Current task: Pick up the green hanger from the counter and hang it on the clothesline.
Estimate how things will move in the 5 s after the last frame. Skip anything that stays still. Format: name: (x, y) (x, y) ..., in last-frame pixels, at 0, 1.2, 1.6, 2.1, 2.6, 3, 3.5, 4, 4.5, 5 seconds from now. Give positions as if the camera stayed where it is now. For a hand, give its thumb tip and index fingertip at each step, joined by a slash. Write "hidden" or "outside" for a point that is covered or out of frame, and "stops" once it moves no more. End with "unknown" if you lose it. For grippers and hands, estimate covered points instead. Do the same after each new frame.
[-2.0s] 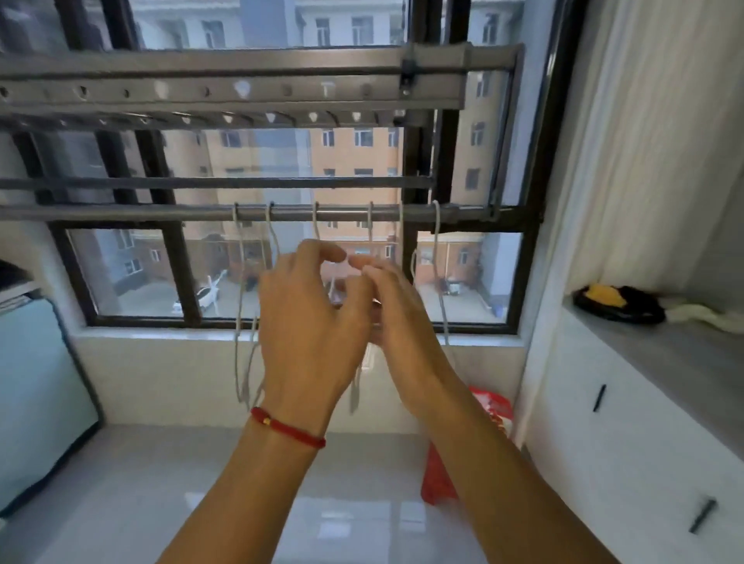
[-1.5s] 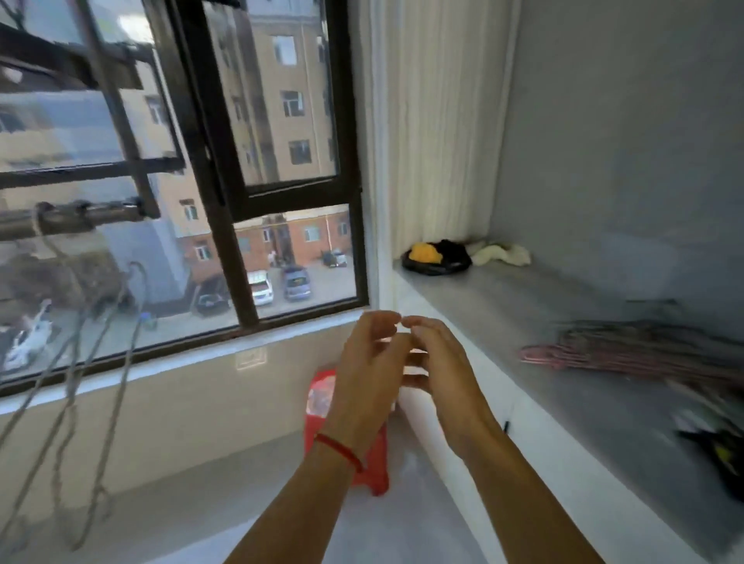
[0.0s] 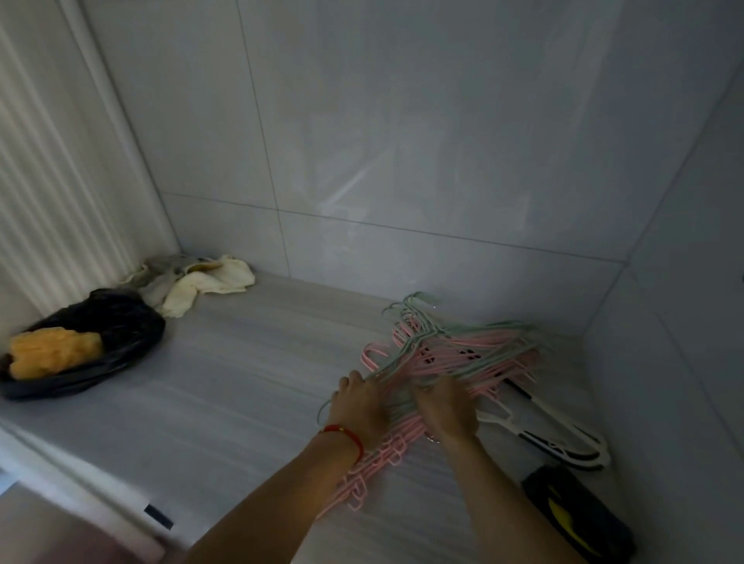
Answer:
pale green wire hanger: (424, 361) (308, 456) outside hidden hidden hidden hidden hidden hidden hidden
left hand: (370, 406)/(377, 385) outside unknown
right hand: (404, 381)/(420, 398) (325, 530)/(321, 522) unknown

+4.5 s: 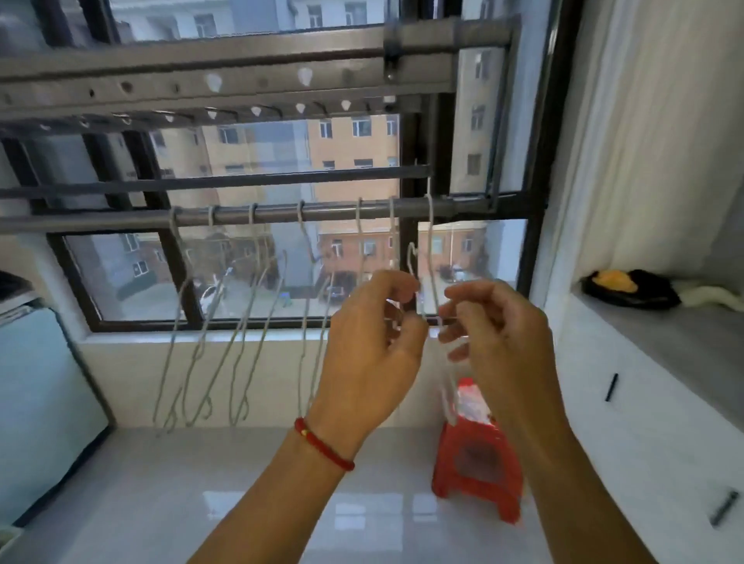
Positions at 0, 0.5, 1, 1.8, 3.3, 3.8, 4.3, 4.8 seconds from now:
pale green wire hanger: hidden hidden outside outside (506, 477) outside outside (55, 306)
left hand: (412, 311)/(420, 287) outside outside outside (488, 491)/(484, 479) outside outside (35, 333)/(70, 310)
right hand: (463, 298)/(449, 291) outside outside outside (488, 509)/(474, 521) outside outside (28, 320)/(36, 300)

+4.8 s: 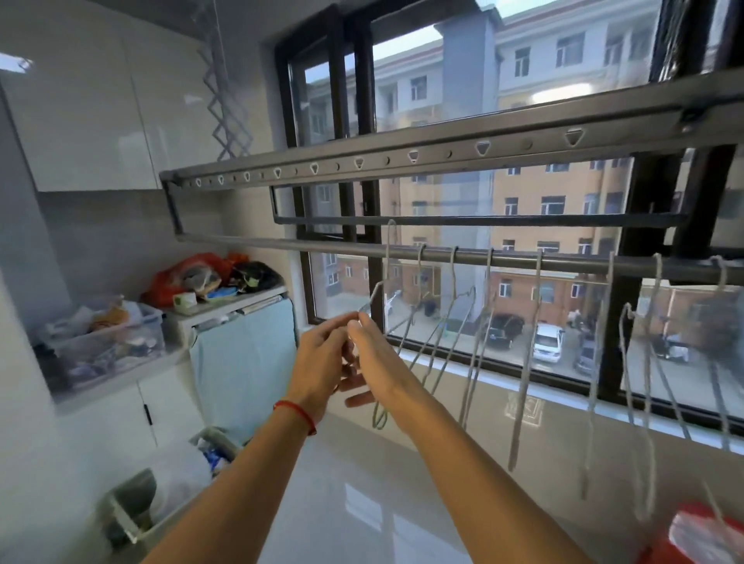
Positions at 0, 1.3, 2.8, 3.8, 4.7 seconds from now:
pale green wire hanger: (378, 314) (381, 335) stops
left hand: (348, 327)/(367, 316) (673, 399)/(693, 373) unknown
right hand: (352, 318)/(350, 304) (681, 394)/(651, 373) unknown

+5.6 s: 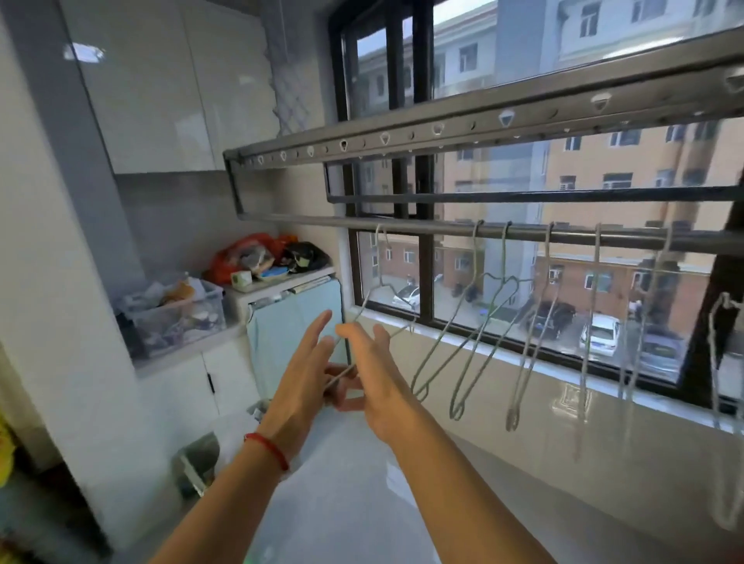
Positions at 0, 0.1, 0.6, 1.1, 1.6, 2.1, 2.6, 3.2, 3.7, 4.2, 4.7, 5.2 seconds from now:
pale green wire hanger: (374, 316) (396, 304) (427, 290) (421, 308) stops
left hand: (332, 332)/(335, 308) (353, 315)/(357, 289) (381, 302)/(390, 282) (388, 296)/(393, 273) outside unknown
right hand: (332, 328)/(364, 320) (351, 314)/(382, 300) (378, 286)/(402, 293) (411, 301)/(419, 283) outside unknown

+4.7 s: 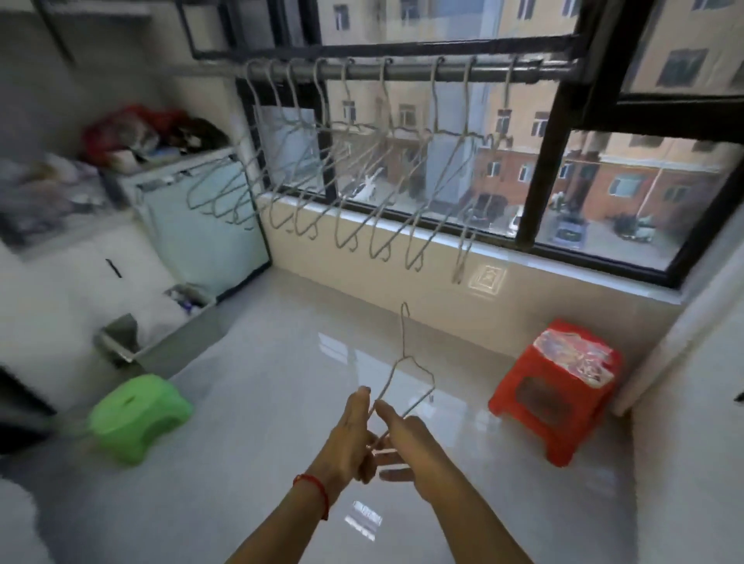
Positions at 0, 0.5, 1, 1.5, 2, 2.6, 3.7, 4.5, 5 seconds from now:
pale green wire hanger: (402, 390) (111, 337) (78, 176) (154, 102) (184, 109) (194, 127) hidden hidden hidden
left hand: (367, 388)/(372, 389) (100, 341)/(144, 349) (36, 191)/(85, 209) (117, 105)/(154, 127) (161, 113)/(190, 131) (178, 153)/(195, 158) (434, 318)/(443, 318) outside outside
right hand: (378, 399)/(376, 426) (123, 366)/(143, 381) (56, 213)/(102, 217) (120, 129)/(170, 122) (169, 140)/(209, 135) (176, 158)/(211, 154) (502, 332)/(493, 311) outside outside

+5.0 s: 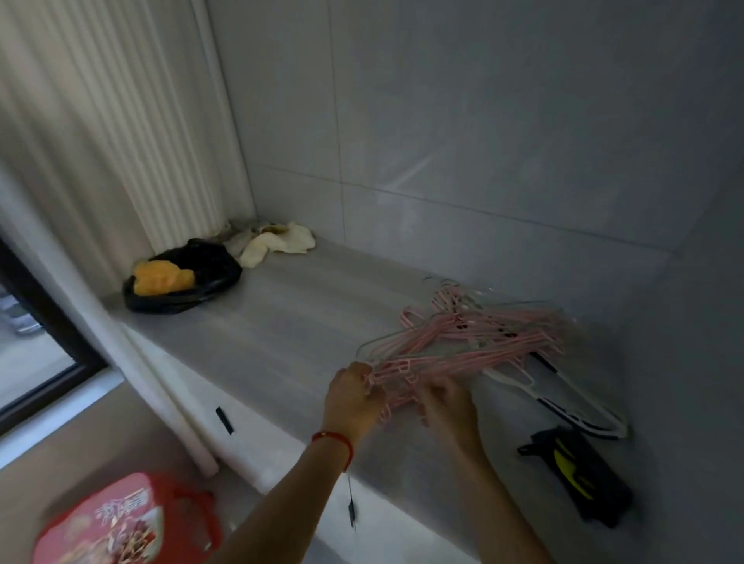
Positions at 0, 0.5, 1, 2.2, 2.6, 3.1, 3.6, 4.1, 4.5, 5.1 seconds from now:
pale green wire hanger: (453, 331) (444, 329) (302, 304) hidden hidden hidden hidden hidden hidden hidden
left hand: (382, 390)/(377, 385) (387, 383)/(401, 375) (267, 428)/(268, 401) unknown
right hand: (419, 392)/(417, 393) (434, 363)/(433, 379) (269, 349)/(297, 349) unknown

